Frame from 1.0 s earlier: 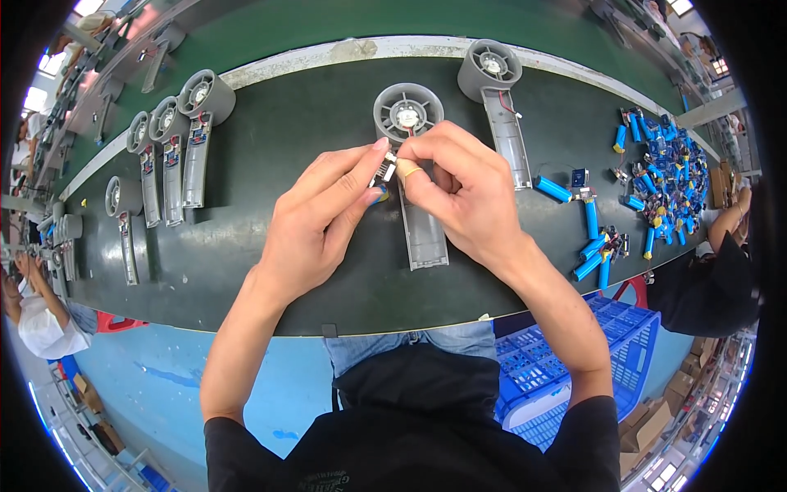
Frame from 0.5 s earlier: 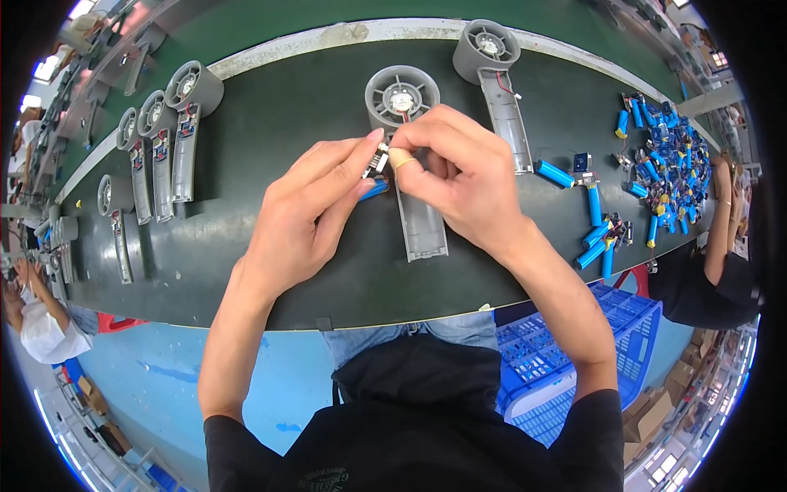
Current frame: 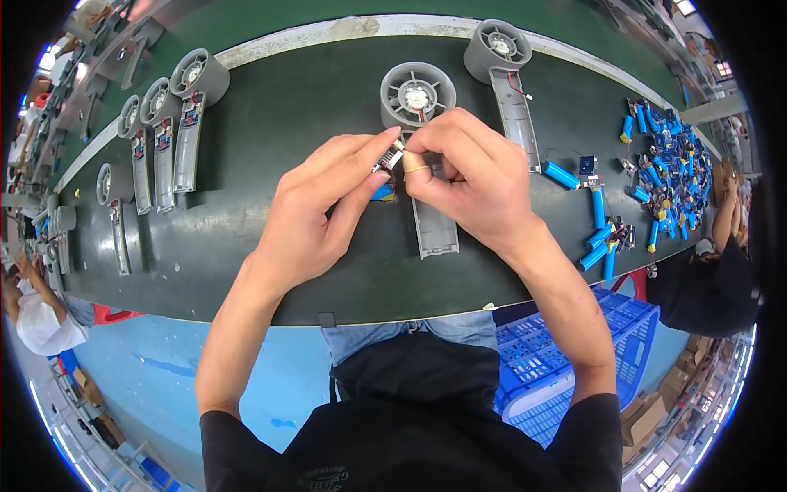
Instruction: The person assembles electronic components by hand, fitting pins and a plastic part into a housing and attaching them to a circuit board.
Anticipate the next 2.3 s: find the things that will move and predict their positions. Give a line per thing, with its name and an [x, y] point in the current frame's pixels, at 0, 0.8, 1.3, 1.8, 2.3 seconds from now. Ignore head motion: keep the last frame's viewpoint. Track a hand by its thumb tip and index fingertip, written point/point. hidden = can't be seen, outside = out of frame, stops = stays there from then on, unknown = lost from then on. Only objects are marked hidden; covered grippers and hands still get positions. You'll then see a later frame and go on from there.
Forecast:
gray plastic fan housing: [421, 128] [421, 128] [406, 99] outside outside
circuit board with blue battery: [387, 164] [390, 163] [339, 67] outside outside
left hand: [375, 176]/[398, 133] [377, 175]/[402, 131] [330, 63]/[364, 56] outside [519, 68]/[494, 15]
right hand: [413, 153]/[417, 146] [419, 158]/[422, 149] [417, 112]/[427, 123] outside [577, 136]/[581, 121]

